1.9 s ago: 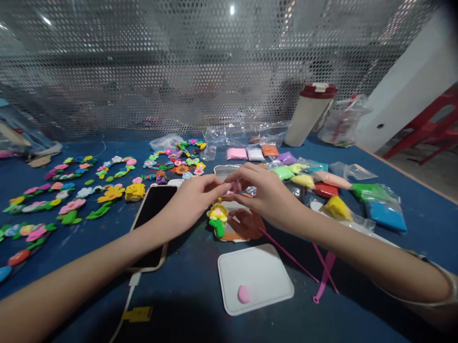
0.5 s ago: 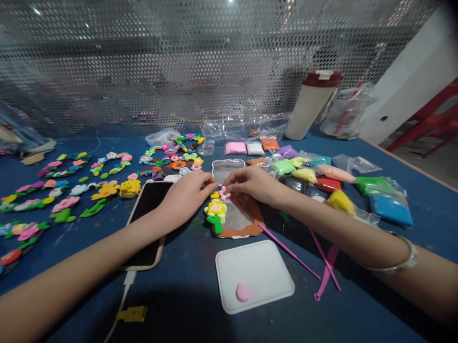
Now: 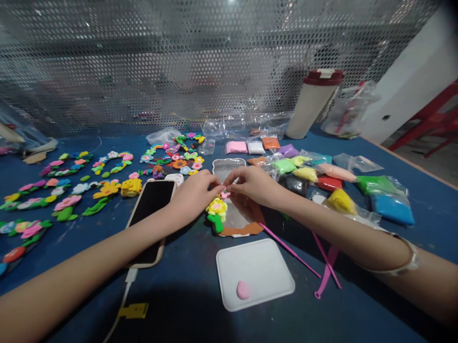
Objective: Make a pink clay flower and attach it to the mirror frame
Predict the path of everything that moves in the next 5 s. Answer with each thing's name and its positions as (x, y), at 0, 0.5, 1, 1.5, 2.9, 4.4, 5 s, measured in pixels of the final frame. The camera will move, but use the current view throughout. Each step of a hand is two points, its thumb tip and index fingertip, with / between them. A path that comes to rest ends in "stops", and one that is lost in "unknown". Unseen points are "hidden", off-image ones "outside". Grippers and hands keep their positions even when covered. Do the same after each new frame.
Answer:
green clay leaf piece: hidden hidden hidden hidden hidden (296, 212) (288, 223)
left hand: (223, 186)/(220, 192) (221, 181)/(217, 193) (222, 187)/(222, 192) (224, 187)/(227, 189) (237, 198)/(220, 214) (252, 276)/(238, 275) (290, 274)/(253, 272)
right hand: (230, 188)/(226, 189) (235, 185)/(226, 187) (236, 188)/(225, 190) (236, 188)/(228, 190) (302, 222)/(308, 226) (294, 215)/(290, 216) (262, 262)/(258, 271)

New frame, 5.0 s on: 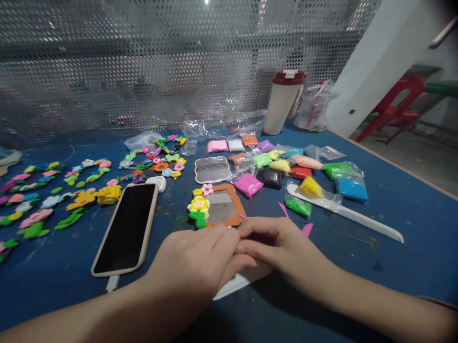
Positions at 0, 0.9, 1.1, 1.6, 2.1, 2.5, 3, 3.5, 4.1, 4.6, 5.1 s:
green clay leaf piece: (261, 211) (242, 235) (244, 225) (248, 248) (261, 207) (264, 217) (257, 220) (250, 236) (244, 243) (240, 248) (240, 248)
green clay leaf piece: hidden hidden hidden hidden hidden (233, 232) (223, 230) (229, 235) hidden hidden hidden
bag of bright yellow clay: (311, 188) (311, 188) (311, 188) (311, 188) (311, 188) (311, 188) (311, 188) (311, 188) (311, 188) (311, 188) (324, 182)
left hand: (253, 252)/(227, 257) (240, 244)/(234, 263) (242, 233)/(244, 249) (249, 254)/(236, 278) (235, 218)/(242, 228) (234, 235)/(238, 234) (231, 229)/(230, 243) (234, 236)/(232, 255) (224, 238)/(230, 244) (222, 245)/(230, 246) (229, 242)/(232, 244)
right hand: (233, 246)/(230, 255) (247, 229)/(247, 243) (250, 221)/(245, 223) (243, 258)/(241, 244) (260, 209)/(265, 208) (255, 224)/(262, 220) (253, 222)/(250, 230) (249, 237)/(248, 243) (251, 245)/(238, 249) (288, 191)/(281, 181) (317, 184)/(305, 177)

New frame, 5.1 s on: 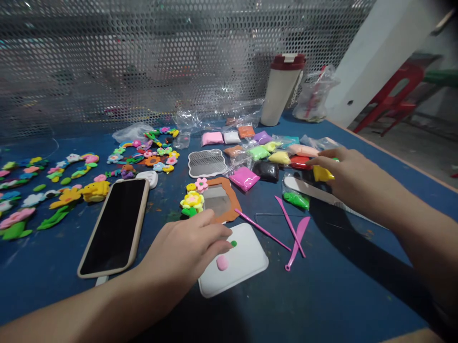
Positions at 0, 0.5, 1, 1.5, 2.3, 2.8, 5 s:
green clay leaf piece: (234, 243) (234, 243) (233, 244) (238, 232) (245, 227) (249, 230) (244, 245)
left hand: (222, 239)/(226, 241) (229, 244)/(232, 246) (209, 228)/(219, 231) (218, 244)/(209, 252) (218, 240)/(211, 244) (221, 229)/(216, 240) (216, 245)/(247, 238)
right hand: (316, 176)/(302, 169) (268, 210)/(254, 212) (239, 254)/(230, 246) (243, 234)/(237, 234) (245, 229)/(240, 229) (249, 231)/(243, 236) (237, 247)/(237, 248)

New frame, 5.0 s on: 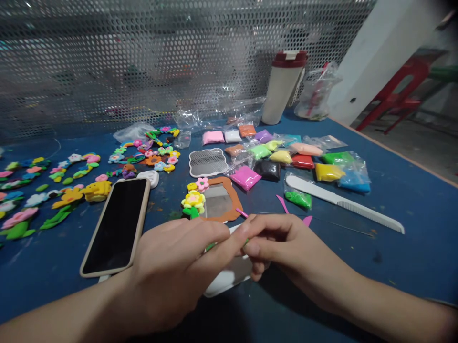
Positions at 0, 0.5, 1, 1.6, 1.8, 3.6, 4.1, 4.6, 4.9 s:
green clay leaf piece: (245, 245) (251, 235) (246, 235) (240, 234) (245, 232) (237, 243) stops
green clay leaf piece: (210, 247) (194, 222) hidden hidden hidden hidden hidden hidden hidden
pink plastic clay knife: (307, 221) (307, 221) (307, 221) (307, 221) (307, 221) (307, 221) (307, 221) (300, 270) (300, 279)
left hand: (216, 245)/(248, 238) (234, 239)/(239, 217) (241, 232)/(241, 230) (235, 231)/(250, 225) (241, 238)/(249, 225) (237, 257)/(237, 239) (218, 228)/(213, 239) (225, 246)/(215, 256) (226, 249)/(217, 257)
right hand: (238, 247)/(238, 248) (245, 241)/(248, 248) (240, 246)/(239, 244) (243, 243)/(237, 241) (243, 236)/(240, 240) unknown

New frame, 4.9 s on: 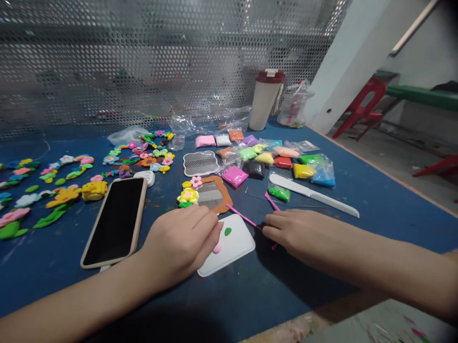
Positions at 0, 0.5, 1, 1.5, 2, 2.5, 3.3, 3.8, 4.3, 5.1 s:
pink plastic clay knife: (275, 246) (270, 178) (248, 192) (239, 202) (239, 203) (240, 203) (241, 205) (242, 207) (254, 189) (249, 204)
left hand: (219, 227)/(211, 236) (225, 224)/(229, 218) (225, 228)/(217, 241) (226, 254)/(232, 238) (230, 250)/(229, 239) (231, 252)/(233, 239) (235, 249)/(232, 231) (235, 243)/(234, 232) (235, 250)/(234, 237) (230, 243)/(228, 236)
right hand: (283, 234)/(272, 245) (259, 189)/(267, 184) (233, 208)/(234, 213) (231, 210)/(235, 218) (232, 210)/(235, 218) (232, 212)/(234, 219) (235, 213)/(235, 217) (238, 213)/(236, 214) (244, 194)/(245, 203) (240, 211)/(240, 222)

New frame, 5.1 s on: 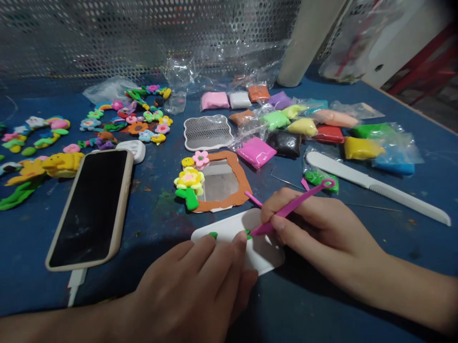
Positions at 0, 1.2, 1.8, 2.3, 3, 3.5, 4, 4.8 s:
pink plastic clay knife: (291, 207) (298, 226) (304, 232) (299, 243) (302, 213) (297, 221) (301, 224) (303, 227)
left hand: (251, 269)/(247, 249) (252, 271)/(246, 246) (251, 271)/(244, 258) (250, 267)/(242, 260) (248, 272)/(246, 247) (250, 272)/(244, 251) (251, 271)/(247, 250) (248, 265)/(241, 251)
right hand: (272, 217)/(271, 238) (274, 235)/(266, 251) (274, 243)/(255, 253) (268, 251)/(246, 256) (276, 227)/(274, 241) (275, 233)/(269, 246) (279, 236)/(269, 250) (277, 237)/(264, 250)

